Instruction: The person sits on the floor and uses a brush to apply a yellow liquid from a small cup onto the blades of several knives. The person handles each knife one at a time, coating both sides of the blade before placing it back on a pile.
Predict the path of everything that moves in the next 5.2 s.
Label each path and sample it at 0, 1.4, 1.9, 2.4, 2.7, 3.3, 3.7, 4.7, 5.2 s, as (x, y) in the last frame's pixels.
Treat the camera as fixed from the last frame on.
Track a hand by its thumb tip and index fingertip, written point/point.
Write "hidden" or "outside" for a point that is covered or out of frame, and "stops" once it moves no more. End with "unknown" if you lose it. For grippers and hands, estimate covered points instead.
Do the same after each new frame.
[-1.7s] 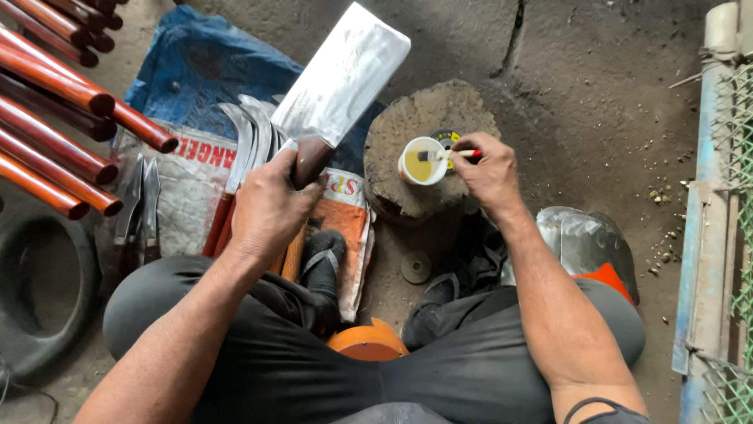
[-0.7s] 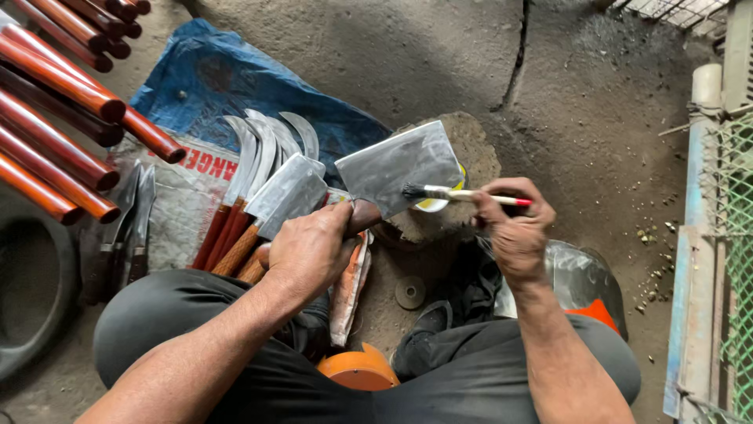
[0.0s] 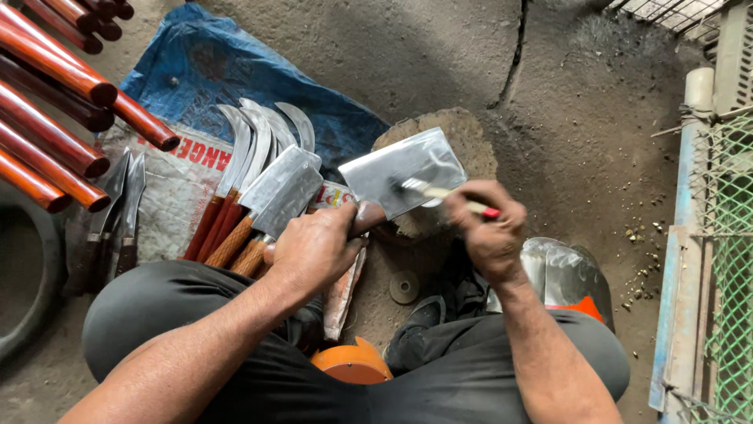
wide steel cleaver with reddish wooden handle: (382, 191) (392, 175) (367, 176) (395, 218) (399, 223) (405, 235) (407, 236) (411, 235) (404, 225)
small paintbrush with red-tipped cream handle: (447, 197) (547, 156) (533, 180) (504, 179) (485, 220) (489, 189) (463, 226) (480, 189) (482, 223)
left hand: (357, 242)/(348, 221) (367, 234)/(351, 203) (360, 228)/(361, 209) (376, 265)/(382, 247) (379, 268)/(385, 253) (387, 280)/(392, 262) (388, 279)/(392, 260) (390, 282)/(392, 268) (386, 273)/(390, 255)
right hand: (453, 200)/(459, 196) (567, 156)/(572, 154) (573, 176)/(568, 176) (504, 175)/(512, 179) (495, 210)/(500, 212) (494, 186)/(497, 189) (476, 213)/(480, 213) (480, 195)/(484, 190) (492, 229)/(495, 223)

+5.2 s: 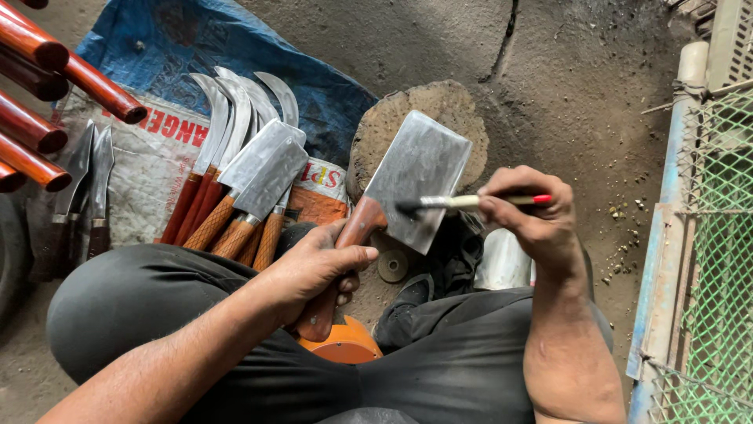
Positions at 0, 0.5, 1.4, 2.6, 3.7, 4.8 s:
wide steel cleaver with reddish wooden handle: (392, 203) (385, 197) (386, 198) (392, 202) (394, 206) (403, 217)
small paintbrush with red-tipped cream handle: (473, 201) (495, 207) (526, 148) (520, 178) (523, 149) (468, 190)
left hand: (374, 253)/(376, 234) (370, 247)/(372, 228) (368, 249)/(376, 225) (370, 257)/(378, 235) (373, 262)/(380, 235) (379, 271)/(384, 243)
right hand: (483, 208)/(486, 202) (516, 199)/(516, 195) (535, 139)/(538, 145) (540, 170)/(540, 171) (529, 149)/(536, 151) (480, 193)/(483, 183)

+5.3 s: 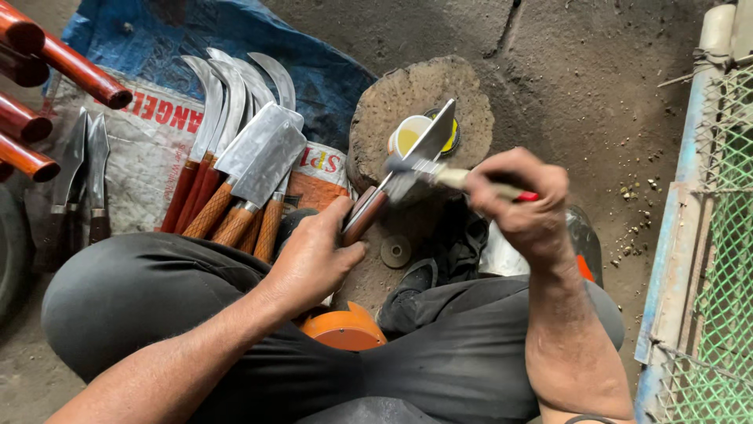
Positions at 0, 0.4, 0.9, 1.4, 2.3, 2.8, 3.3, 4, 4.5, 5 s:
wide steel cleaver with reddish wooden handle: (398, 177) (398, 176) (394, 176) (398, 172) (385, 168) (373, 161) (381, 164) (385, 166) (372, 161) (364, 163)
small paintbrush with red-tipped cream handle: (462, 180) (464, 176) (515, 134) (490, 180) (537, 126) (495, 175) (513, 149) (527, 128) (446, 209) (440, 220)
left hand: (363, 245)/(354, 208) (358, 245)/(349, 208) (357, 243)/(352, 203) (355, 240)/(351, 206) (362, 228)/(372, 201) (354, 217)/(356, 207) (357, 221)/(370, 192) (362, 224)/(375, 197) (359, 222)/(370, 195) (358, 218)/(358, 205)
right hand: (472, 177)/(479, 179) (472, 181)/(479, 178) (525, 126)/(530, 132) (509, 176)/(512, 173) (554, 126)/(556, 130) (510, 175)/(512, 166) (528, 146)/(532, 144) (539, 141)/(540, 136) (454, 210)/(459, 205) (442, 224)/(452, 220)

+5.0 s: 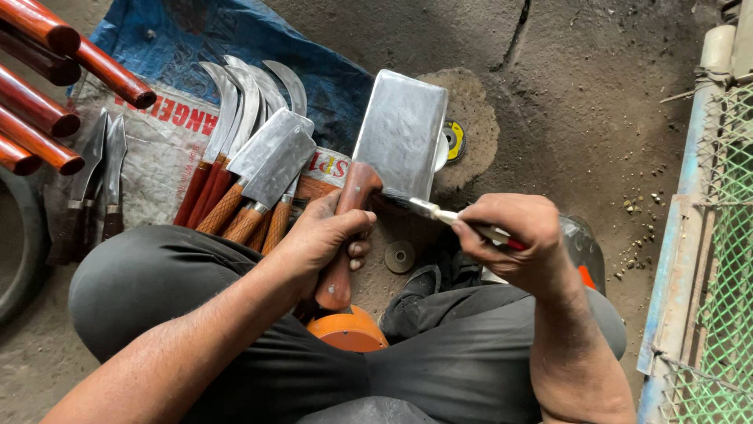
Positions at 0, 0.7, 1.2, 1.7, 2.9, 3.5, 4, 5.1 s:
wide steel cleaver with reddish wooden handle: (379, 163) (390, 164) (406, 178) (404, 176) (416, 184) (424, 192) (409, 182) (398, 172)
small paintbrush with red-tipped cream handle: (453, 219) (524, 198) (553, 134) (509, 176) (487, 214) (523, 154) (531, 168) (547, 173)
left hand: (372, 216)/(372, 204) (372, 219)/(372, 207) (381, 234)/(389, 212) (381, 235)/(386, 212) (391, 246)/(397, 216) (377, 252)/(372, 222) (357, 247)/(365, 204) (369, 243)/(358, 217)
right hand: (455, 224)/(465, 220) (544, 195)/(551, 186) (562, 135)/(571, 138) (522, 179)/(527, 173) (508, 211)/(508, 200) (529, 158)/(539, 154) (531, 165)/(541, 166) (574, 188)/(588, 182)

